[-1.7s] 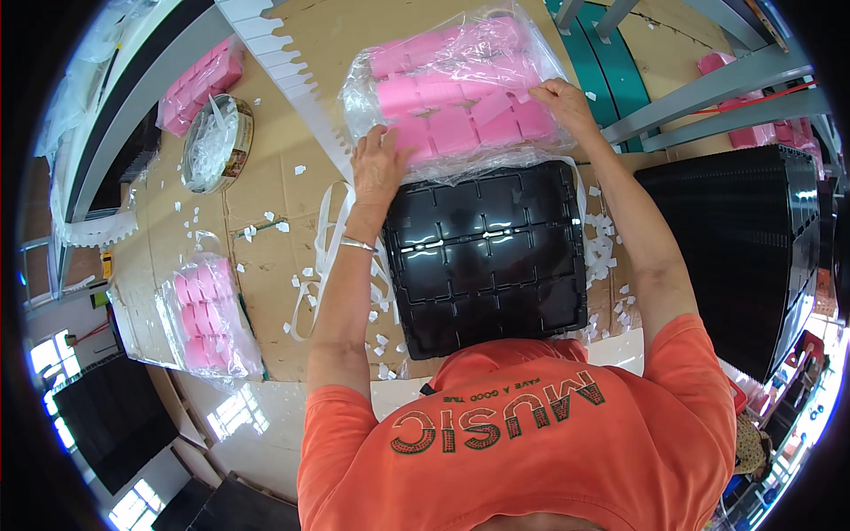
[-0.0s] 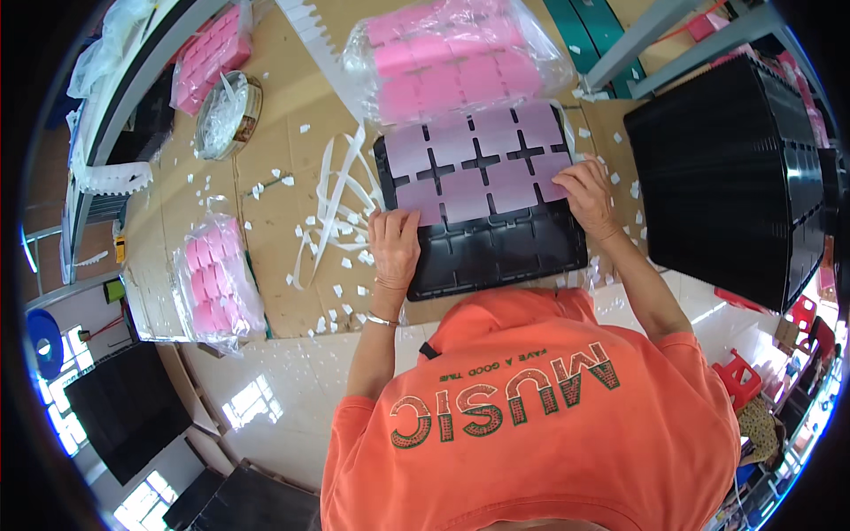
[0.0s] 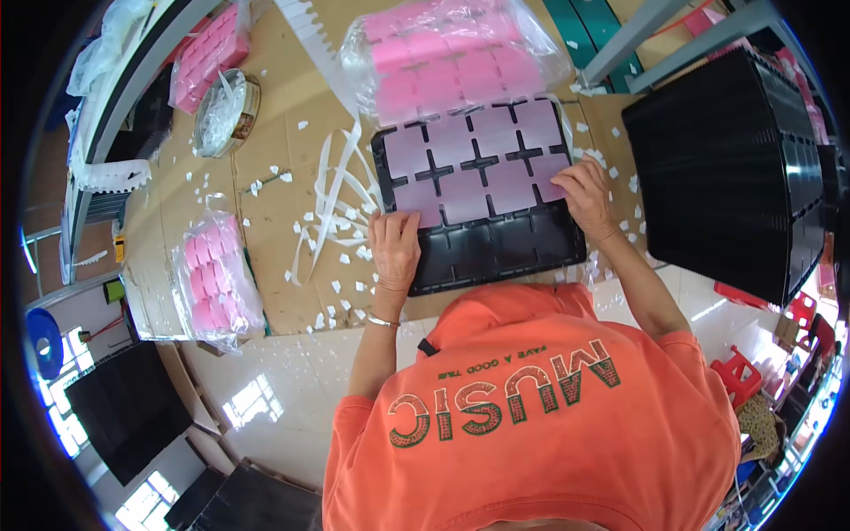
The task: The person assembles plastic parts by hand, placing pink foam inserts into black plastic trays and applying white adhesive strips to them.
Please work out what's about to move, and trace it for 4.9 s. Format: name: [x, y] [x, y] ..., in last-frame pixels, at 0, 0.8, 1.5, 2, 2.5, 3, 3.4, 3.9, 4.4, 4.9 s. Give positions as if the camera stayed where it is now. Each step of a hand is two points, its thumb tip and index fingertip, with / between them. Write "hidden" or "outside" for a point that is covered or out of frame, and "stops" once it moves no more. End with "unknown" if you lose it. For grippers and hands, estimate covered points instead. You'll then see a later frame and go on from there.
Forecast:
pink slotted foam sheet: [471, 143] [480, 194] stops
left hand: [411, 224]/[415, 212] [423, 273]/[428, 264] [433, 310]/[419, 295] [443, 292]/[426, 276] [442, 280]/[429, 270] [400, 244]/[388, 232] [411, 217]/[401, 205] [479, 193]/[457, 161] [464, 184]/[439, 156] [426, 175]/[405, 155]
right hand: [569, 184]/[560, 178] [576, 241]/[566, 235] [594, 257]/[586, 246] [578, 260]/[563, 243] [579, 241]/[565, 225] [579, 176]/[576, 160] [494, 125]/[477, 117] [546, 120]/[535, 93] [527, 156]/[537, 131] [530, 148]/[539, 122]

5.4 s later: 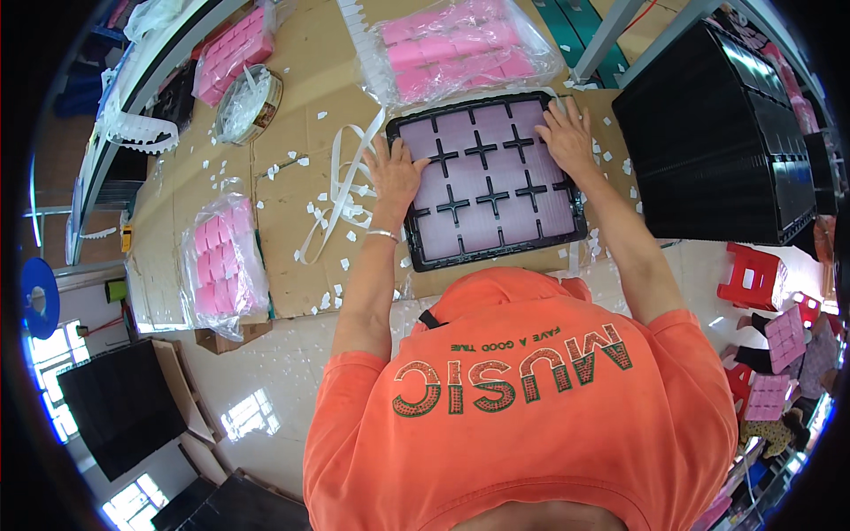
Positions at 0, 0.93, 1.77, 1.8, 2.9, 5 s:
black plastic tray: [486, 179] [489, 171] [798, 158] [793, 154] [769, 107] [769, 107]
white strip of adhesive tabs: [364, 46] [364, 46] [364, 46] [364, 46] [364, 46] [370, 80]
left hand: [424, 161]/[405, 147] [396, 181]/[392, 180] [775, 153]/[795, 161] [769, 153]/[788, 159] [587, 63]/[569, 26] [374, 160]/[380, 154]
right hand: [542, 132]/[550, 116] [583, 154]/[580, 151] unknown

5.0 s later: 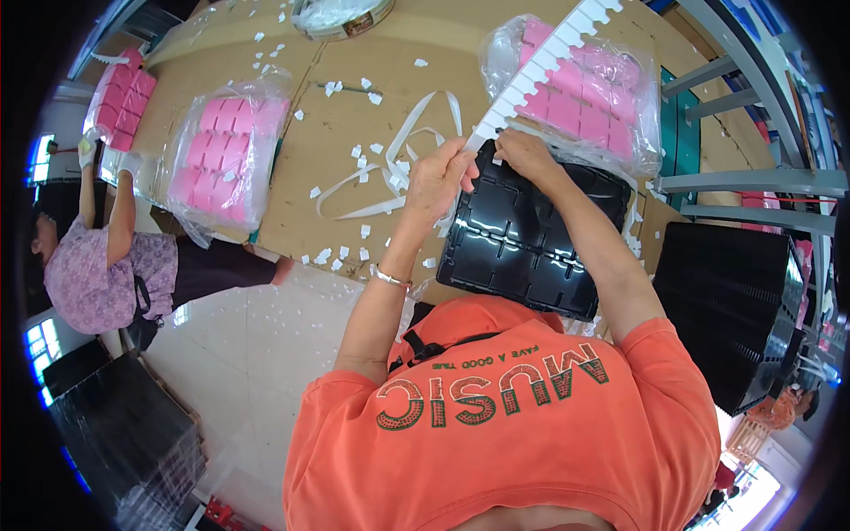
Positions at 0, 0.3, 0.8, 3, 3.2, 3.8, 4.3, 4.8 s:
white strip of adhesive tabs: [525, 82] [528, 68] [542, 74] [535, 106] [537, 102] [507, 89] [494, 85] [517, 95]
left hand: [468, 156]/[476, 152] [462, 151]/[471, 147] [474, 161]/[478, 155] [488, 195]/[499, 188] [481, 192]/[492, 178] [448, 176]/[457, 159] [456, 175]/[469, 160] [476, 200]/[488, 177]
right hand: [500, 154]/[504, 150] [546, 142]/[542, 136] [497, 142]/[497, 145] [513, 207]/[502, 176] [531, 198]/[525, 166] [494, 161]/[497, 134] [501, 177]/[506, 149] [493, 226]/[484, 184]

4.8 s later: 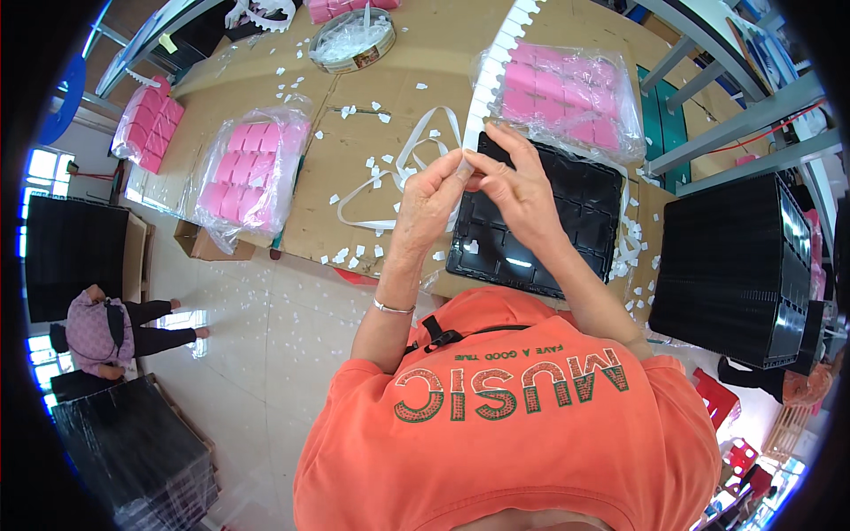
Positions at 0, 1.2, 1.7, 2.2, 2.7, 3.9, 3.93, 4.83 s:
white strip of adhesive tabs: [489, 80] [475, 99] [490, 81] [499, 72] [493, 63] stops
left hand: [469, 169]/[479, 154] [434, 161]/[441, 139] [444, 161]/[452, 142] [447, 163]/[456, 145] [456, 163]/[459, 144] [481, 217]/[482, 197] [484, 217]/[485, 198] [477, 107]/[456, 90]
right hand: [483, 183]/[474, 155] [492, 188]/[497, 165] [499, 179]/[491, 159] [480, 129]/[479, 130] [473, 125]/[474, 131] [599, 190]/[601, 192] [598, 191]/[600, 193] [613, 182]/[612, 173]

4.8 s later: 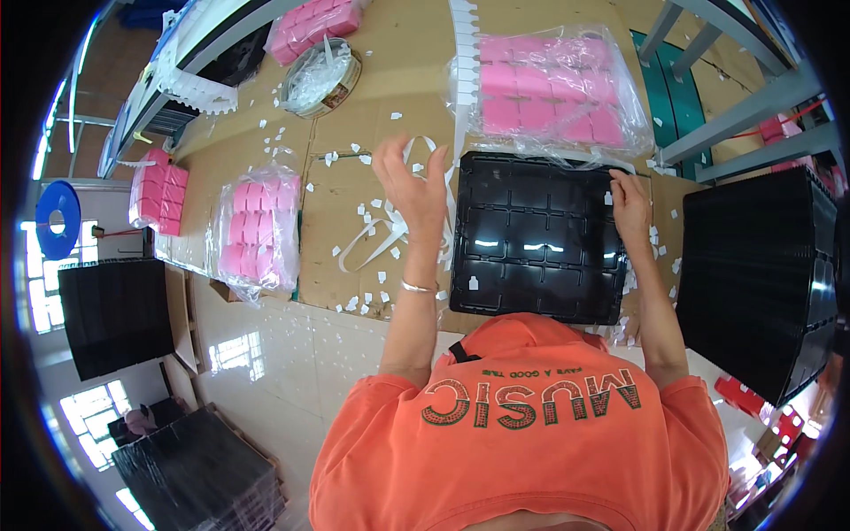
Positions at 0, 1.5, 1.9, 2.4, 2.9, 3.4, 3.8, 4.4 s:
left hand: [435, 146]/[407, 135] [424, 249]/[411, 228] [446, 262]/[437, 242] [479, 208]/[474, 189] [459, 123]/[442, 101] [442, 255]/[433, 237] [430, 276]/[424, 261] [425, 287]/[421, 274]
right hand: [616, 181]/[613, 171] [609, 289]/[613, 286] [603, 288]/[608, 278] [612, 268]/[615, 262] [600, 214]/[601, 206] [623, 215]/[623, 209] [609, 195]/[606, 187] [606, 183]/[606, 182]

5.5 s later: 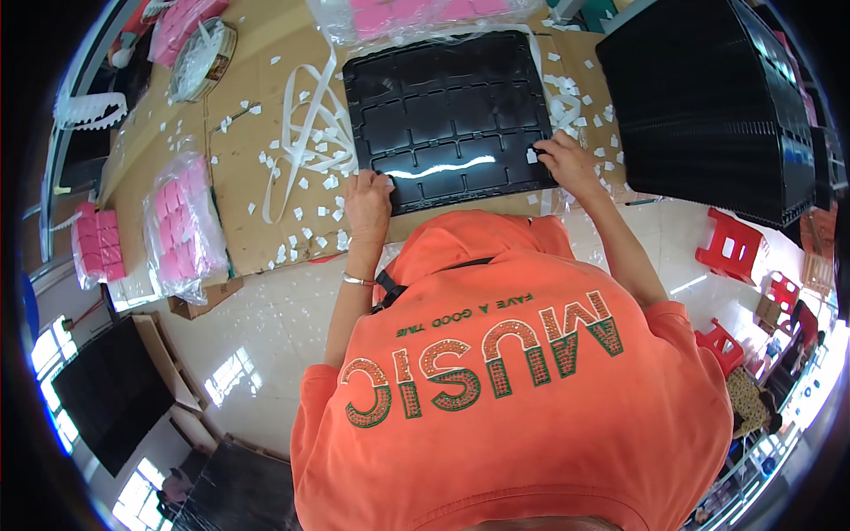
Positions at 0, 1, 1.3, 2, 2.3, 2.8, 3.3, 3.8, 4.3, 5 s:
small white adhesive tab: [531, 155] [533, 157] [543, 185] hidden hidden hidden hidden hidden hidden hidden
left hand: [391, 188]/[388, 181] [387, 183]/[385, 178] [386, 182]/[385, 180] [320, 174]/[317, 167] [367, 102]/[366, 95] [386, 54]/[378, 33] [372, 44]/[379, 27] [383, 52]/[381, 36] [388, 52]/[374, 21] [377, 16]/outside
right hand: [546, 156]/[542, 147] [538, 150]/[541, 149] [555, 180]/[556, 180] [576, 100]/[572, 88] [528, 59]/[525, 52] [536, 37]/[535, 33] [440, 5]/outside [506, 26]/[501, 9] [499, 0]/outside outside

